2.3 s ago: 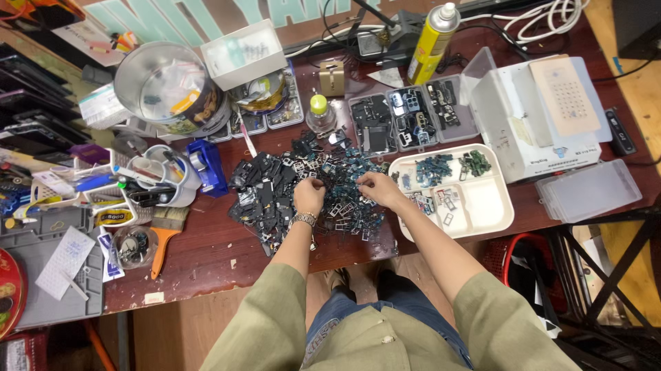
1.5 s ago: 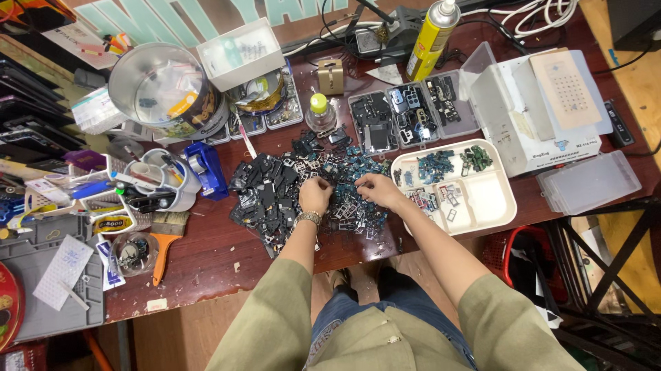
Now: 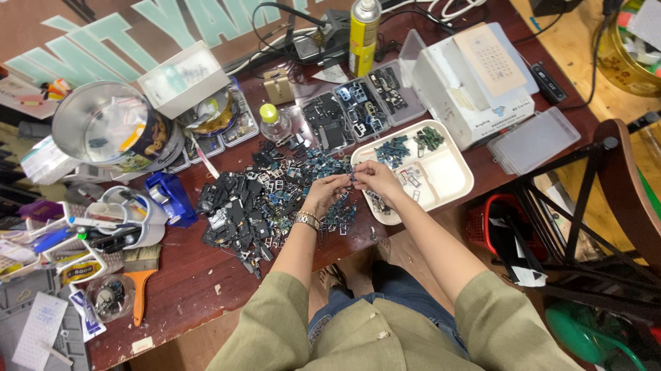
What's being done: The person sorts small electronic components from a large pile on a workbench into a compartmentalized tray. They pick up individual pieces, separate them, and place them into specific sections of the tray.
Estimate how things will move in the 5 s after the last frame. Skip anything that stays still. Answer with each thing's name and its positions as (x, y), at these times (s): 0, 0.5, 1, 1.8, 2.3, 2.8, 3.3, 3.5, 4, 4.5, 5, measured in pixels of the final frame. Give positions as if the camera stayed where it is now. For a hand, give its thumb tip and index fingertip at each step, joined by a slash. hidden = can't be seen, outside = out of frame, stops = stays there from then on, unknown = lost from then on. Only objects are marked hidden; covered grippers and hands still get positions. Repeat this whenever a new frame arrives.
small dark SIM tray: (352, 178) (381, 190) hidden hidden hidden hidden hidden hidden hidden hidden hidden
small blue circuit board: hidden hidden (327, 184) (339, 158) (341, 161) (351, 151) (399, 146) (395, 147) hidden hidden hidden
small blue circuit board: hidden hidden hidden hidden (311, 169) (345, 156) (388, 151) (381, 155) hidden hidden hidden
left hand: (345, 180)/(347, 178) (372, 189)/(374, 194) (312, 194)/(311, 191) (323, 180)/(318, 175) (314, 173)/(311, 174) (351, 159)/(348, 160) (390, 158)/(388, 159) (384, 158)/(376, 154) (302, 183)/(301, 182) (315, 207)/(308, 199) (319, 203)/(317, 198)
right hand: (357, 174)/(356, 173) (390, 190)/(390, 184) (331, 189)/(327, 180) (342, 160)/(342, 159) (344, 162)/(343, 162) (358, 153)/(357, 148) (402, 151)/(398, 143) (402, 156)/(398, 139) (335, 180)/(332, 175) (335, 193)/(334, 186) (334, 197)/(330, 187)

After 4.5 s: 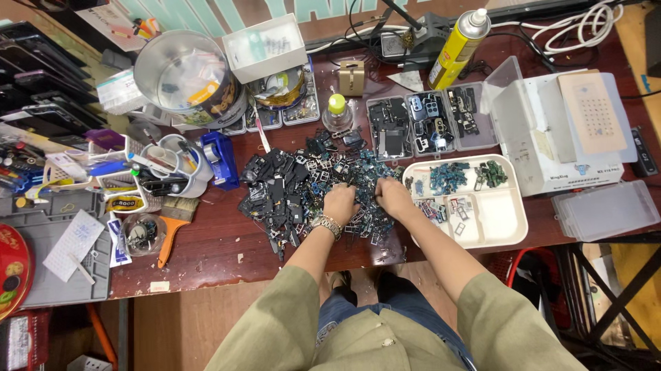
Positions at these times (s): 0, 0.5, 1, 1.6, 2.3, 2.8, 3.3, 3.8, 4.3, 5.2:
small green circuit board: hidden hidden hidden (369, 178) (378, 170) (376, 175) (490, 168) hidden hidden hidden
small blue circuit board: hidden hidden hidden hidden (343, 182) (337, 175) (438, 174) (455, 173) hidden hidden
left hand: (355, 207)/(351, 197) (360, 204)/(359, 199) (356, 199)/(358, 197) (338, 184)/(338, 171) (344, 198)/(345, 186) (339, 180)/(336, 177) (437, 177)/(435, 175) (447, 178)/(444, 174) (357, 170)/(355, 169) (335, 172)/(333, 170)
right hand: (379, 199)/(380, 192) (376, 203)/(375, 192) (375, 205)/(376, 188) (372, 183)/(373, 176) (380, 174)/(380, 170) (377, 177)/(378, 172) (485, 178)/(488, 172) (464, 178)/(467, 167) (393, 177)/(393, 169) (339, 172)/(338, 166)

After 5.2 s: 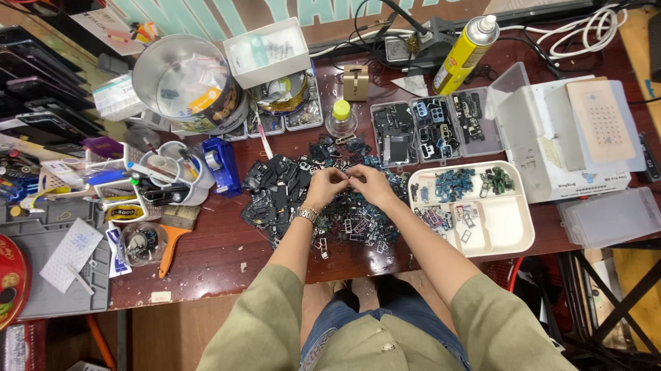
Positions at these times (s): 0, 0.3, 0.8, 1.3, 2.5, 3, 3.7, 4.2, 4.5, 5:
small dark phone part: (347, 177) (357, 179) (382, 178) (459, 151) hidden hidden hidden hidden hidden hidden
small dark SIM tray: hidden hidden hidden hidden hidden hidden hidden (380, 172) (382, 173) (413, 180)
left hand: (345, 180)/(343, 178) (338, 199)/(336, 193) (378, 183)/(376, 178) (440, 158)/(441, 156) (402, 180)/(402, 175) (347, 186)/(346, 183) (362, 185)/(354, 180) (363, 174)/(363, 174) (376, 176)/(378, 175) (405, 176)/(406, 177)
right hand: (351, 180)/(349, 174) (360, 179)/(358, 178) (389, 177)/(387, 177) (459, 150)/(460, 151) (439, 191)/(440, 182) (372, 184)/(370, 176) (383, 173)/(380, 168) (386, 171)/(382, 170) (388, 170)/(385, 169) (417, 180)/(417, 177)

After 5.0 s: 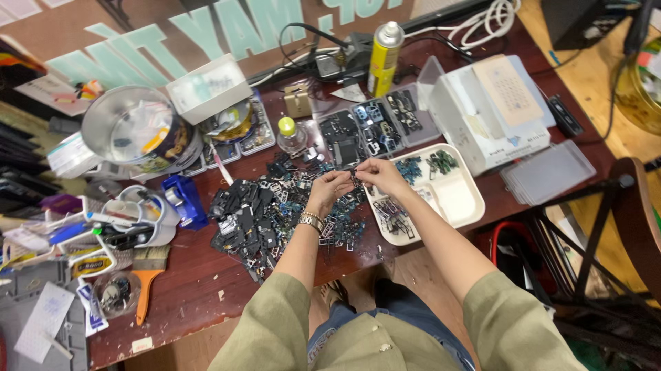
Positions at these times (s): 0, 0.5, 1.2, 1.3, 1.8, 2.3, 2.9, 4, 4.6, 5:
small dark SIM tray: (354, 176) (391, 195) hidden hidden hidden hidden hidden hidden hidden hidden
left hand: (346, 174)/(348, 175) (381, 190)/(384, 191) (360, 186)/(361, 187) (345, 194)/(345, 194) (350, 233)/(350, 229) (349, 243)/(362, 233) (315, 219)/(311, 210) (317, 204)/(313, 197) (302, 207)/(295, 202) (311, 182)/(315, 178)
right hand: (357, 176)/(357, 173) (399, 195)/(403, 194) (373, 199)/(371, 192) (360, 207)/(359, 200) (357, 206)/(358, 202) (370, 205)/(371, 201) (343, 217)/(347, 202) (337, 202)/(340, 191) (331, 196)/(333, 187) (330, 183)/(328, 179)

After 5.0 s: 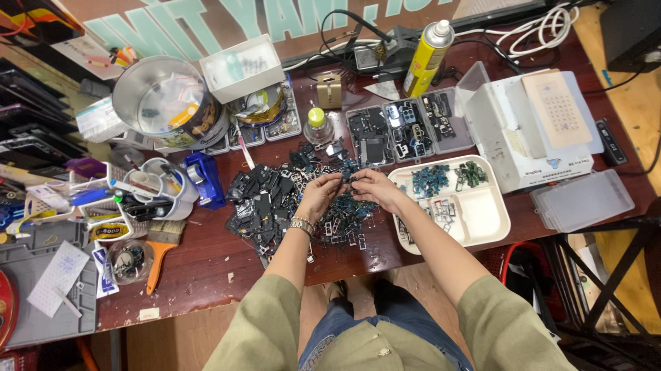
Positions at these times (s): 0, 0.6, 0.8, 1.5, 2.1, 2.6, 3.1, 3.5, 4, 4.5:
flat black phone plate: (346, 179) (373, 170) (376, 167) (377, 140) hidden hidden hidden hidden hidden hidden
small green circuit board: hidden hidden hidden hidden (425, 159) (456, 169) hidden hidden hidden hidden
left hand: (336, 180)/(341, 176) (370, 174)/(368, 164) (375, 169)/(372, 162) (356, 157)/(357, 154) (423, 160)/(421, 157) (412, 160)/(417, 158) (381, 170)/(386, 166) (339, 178)/(341, 175) (293, 200)/(291, 194) (294, 198)/(293, 197)
right hand: (356, 183)/(353, 179) (376, 180)/(379, 176) (379, 178)/(382, 173) (382, 146)/(378, 140) (432, 161)/(429, 156) (456, 173)/(458, 167) (409, 182)/(410, 174) (364, 174)/(364, 171) (317, 200)/(314, 189) (322, 193)/(323, 192)

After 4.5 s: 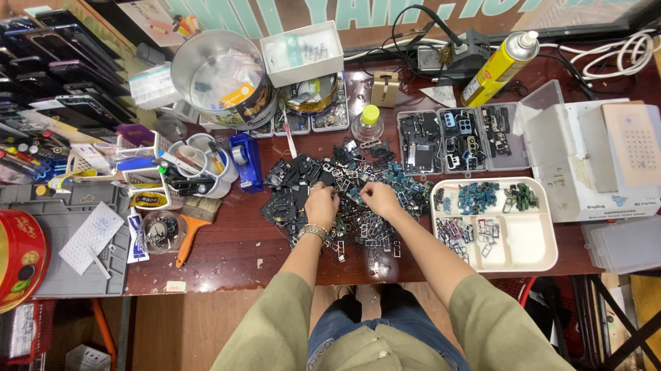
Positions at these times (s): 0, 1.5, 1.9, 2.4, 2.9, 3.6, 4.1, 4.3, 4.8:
small blue circuit board: (358, 193) (486, 195) hidden hidden hidden hidden hidden hidden hidden
small silver metal bracket: hidden (443, 196) (462, 187) (485, 161) hidden hidden hidden hidden hidden
left hand: (335, 195)/(334, 193) (440, 191)/(440, 192) (457, 184)/(458, 183) (451, 176)/(452, 176) (411, 176)/(413, 177) (343, 187)/(337, 186) (350, 180)/(346, 177) (350, 179)/(339, 178) (356, 171)/(356, 173)
right hand: (362, 194)/(363, 193) (481, 199)/(491, 192) (466, 191)/(465, 186) (487, 160)/(490, 156) (424, 174)/(420, 173) (383, 189)/(379, 187) (379, 178)/(377, 179) (380, 180)/(377, 180) (376, 177)/(371, 176)

